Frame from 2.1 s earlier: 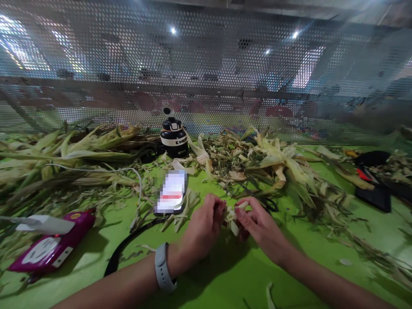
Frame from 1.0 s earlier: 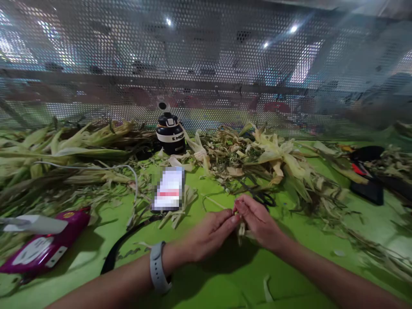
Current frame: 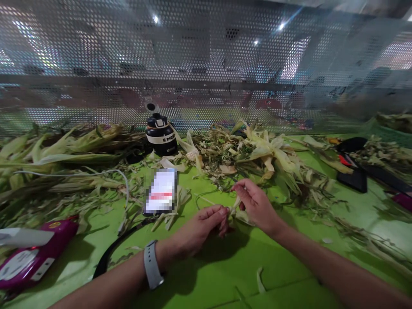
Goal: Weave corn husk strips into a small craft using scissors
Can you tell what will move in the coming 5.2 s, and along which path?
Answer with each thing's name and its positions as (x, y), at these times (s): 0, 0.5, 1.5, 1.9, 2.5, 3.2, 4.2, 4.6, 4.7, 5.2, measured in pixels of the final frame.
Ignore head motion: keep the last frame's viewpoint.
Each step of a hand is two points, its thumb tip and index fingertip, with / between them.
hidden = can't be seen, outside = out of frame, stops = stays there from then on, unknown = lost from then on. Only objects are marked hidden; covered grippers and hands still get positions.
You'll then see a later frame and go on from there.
cross-shaped woven corn husk craft: (234, 212) (224, 200) (226, 211) (229, 218) (218, 194) (216, 195) (216, 197) (227, 215) (226, 217) (230, 217)
left hand: (230, 210)/(225, 230) (220, 197)/(216, 213) (222, 203)/(225, 207) (233, 219)/(233, 227) (222, 200)/(224, 195) (223, 199)/(226, 194) (223, 199)/(219, 201) (232, 220)/(229, 223) (233, 223)/(229, 224) (231, 221)/(231, 214)
right hand: (233, 187)/(232, 194) (228, 196)/(236, 210) (226, 197)/(230, 204) (227, 199)/(231, 206) (217, 214)/(220, 220) (217, 214)/(222, 225) (224, 206)/(232, 220) (227, 202)/(238, 219) (227, 204)/(240, 221) (230, 198)/(231, 213)

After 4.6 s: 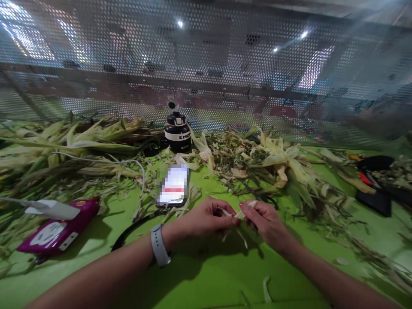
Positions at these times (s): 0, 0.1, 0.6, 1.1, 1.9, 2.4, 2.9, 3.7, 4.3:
cross-shaped woven corn husk craft: (237, 218) (236, 220) (239, 221) (236, 219) (234, 215) (237, 216) (235, 211) (229, 198) (232, 203)
left hand: (243, 224)/(238, 226) (243, 227)/(239, 228) (242, 224)/(241, 218) (243, 221)/(243, 227) (239, 210)/(236, 221) (238, 210)/(238, 224) (237, 210)/(238, 216) (232, 199)/(234, 206) (234, 208)/(237, 215)
right hand: (239, 205)/(247, 224) (238, 207)/(249, 226) (241, 202)/(241, 217) (235, 209)/(234, 213) (240, 199)/(246, 213) (244, 195)/(250, 209) (241, 199)/(247, 209) (244, 195)/(244, 206) (231, 213)/(230, 219)

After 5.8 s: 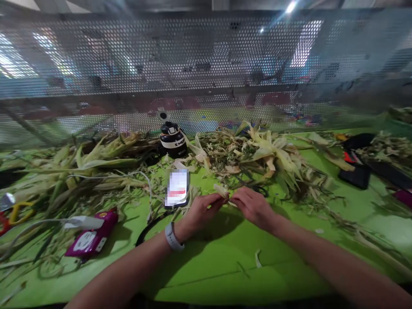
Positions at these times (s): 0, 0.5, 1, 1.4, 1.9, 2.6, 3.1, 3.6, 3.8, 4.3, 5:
cross-shaped woven corn husk craft: (225, 196) (229, 198) (225, 212) (227, 224) stops
long narrow corn husk strip: hidden hidden (243, 210) (243, 210) (229, 187) (233, 190) (232, 194) (232, 196) (231, 196) (228, 188) (242, 180)
left hand: (225, 202)/(227, 205) (233, 198)/(230, 202) (227, 214)/(224, 214) (231, 218)/(223, 229) (221, 189)/(221, 198) (235, 192)/(232, 198) (231, 194)/(232, 197) (230, 196)/(232, 201) (230, 198)/(234, 201) (230, 201)/(232, 205) (221, 190)/(220, 194)
right hand: (232, 201)/(231, 201) (233, 197)/(233, 200) (246, 177)/(246, 181) (236, 203)/(240, 203) (238, 188)/(239, 192) (237, 191)/(235, 198) (235, 193)/(234, 197) (235, 198)/(236, 202) (234, 199)/(236, 205) (234, 202)/(237, 206) (244, 185)/(247, 190)

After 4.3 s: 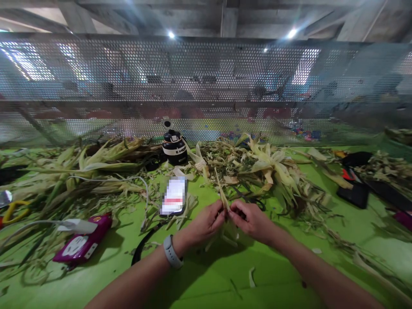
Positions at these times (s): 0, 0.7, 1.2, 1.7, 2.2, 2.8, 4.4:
long narrow corn husk strip: (223, 199) (238, 192) (241, 208) (233, 204) stops
pale corn husk base with leaves: (200, 160) (200, 160) (200, 160) (200, 160) (200, 160) (199, 161) (209, 154)
left hand: (225, 212)/(227, 216) (217, 201)/(216, 204) (190, 200)/(186, 205) (199, 190)/(197, 196) (199, 185)/(198, 192) (199, 183)/(199, 189) (214, 164)/(200, 155)
right hand: (229, 214)/(232, 218) (240, 196)/(243, 202) (242, 211)/(249, 215) (224, 185)/(224, 184) (209, 159)/(208, 162) (202, 163)/(204, 161) (233, 191)/(231, 200)

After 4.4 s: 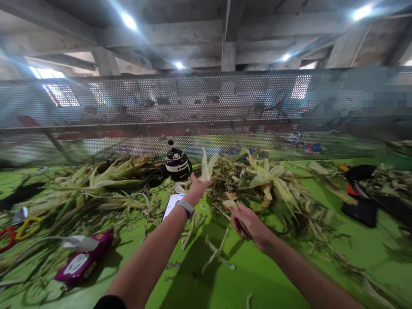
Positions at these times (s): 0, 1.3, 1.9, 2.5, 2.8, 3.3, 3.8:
wide pale corn husk piece: (231, 205) (229, 220) (226, 205) (221, 209) (231, 227) (227, 226) (228, 232)
pale corn husk base with leaves: (207, 170) (204, 182) stops
left hand: (212, 180)/(199, 171) (216, 212)/(216, 212) (208, 201)/(206, 198) (211, 201)/(210, 200) (230, 221)/(230, 216) (232, 228)/(230, 227) (224, 241)/(225, 246)
right hand: (229, 207)/(227, 217) (241, 222)/(244, 222) (243, 209)/(249, 211) (234, 223)/(236, 223) (230, 223)/(233, 225) (232, 228)/(234, 231) (233, 234)/(234, 235)

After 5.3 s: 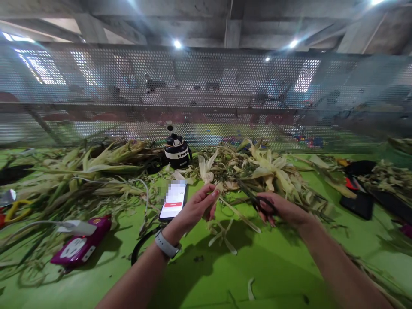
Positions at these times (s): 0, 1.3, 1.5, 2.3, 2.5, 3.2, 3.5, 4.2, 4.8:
wide pale corn husk piece: (218, 190) (223, 196) (223, 196) (211, 186) (212, 186) (246, 213) (244, 211) (236, 212) (234, 212)
black scissors: (254, 200) (246, 212) (247, 212) (247, 203) (249, 204) hidden hidden hidden (251, 211)
left hand: (220, 192)/(219, 197) (225, 196)/(223, 202) (225, 196)/(223, 203) (211, 185)/(213, 180) (205, 181)/(207, 175) (243, 249)/(264, 250) (231, 213)/(245, 230) (233, 216)/(234, 226) (237, 210)/(234, 224)
right hand: (255, 204)/(258, 209) (241, 218)/(245, 220) (240, 219)/(247, 217) (243, 208)/(251, 210) (250, 210)/(255, 210) (238, 201)/(235, 210) (242, 196)/(240, 203) (238, 201)/(237, 202) (247, 190)/(246, 194)

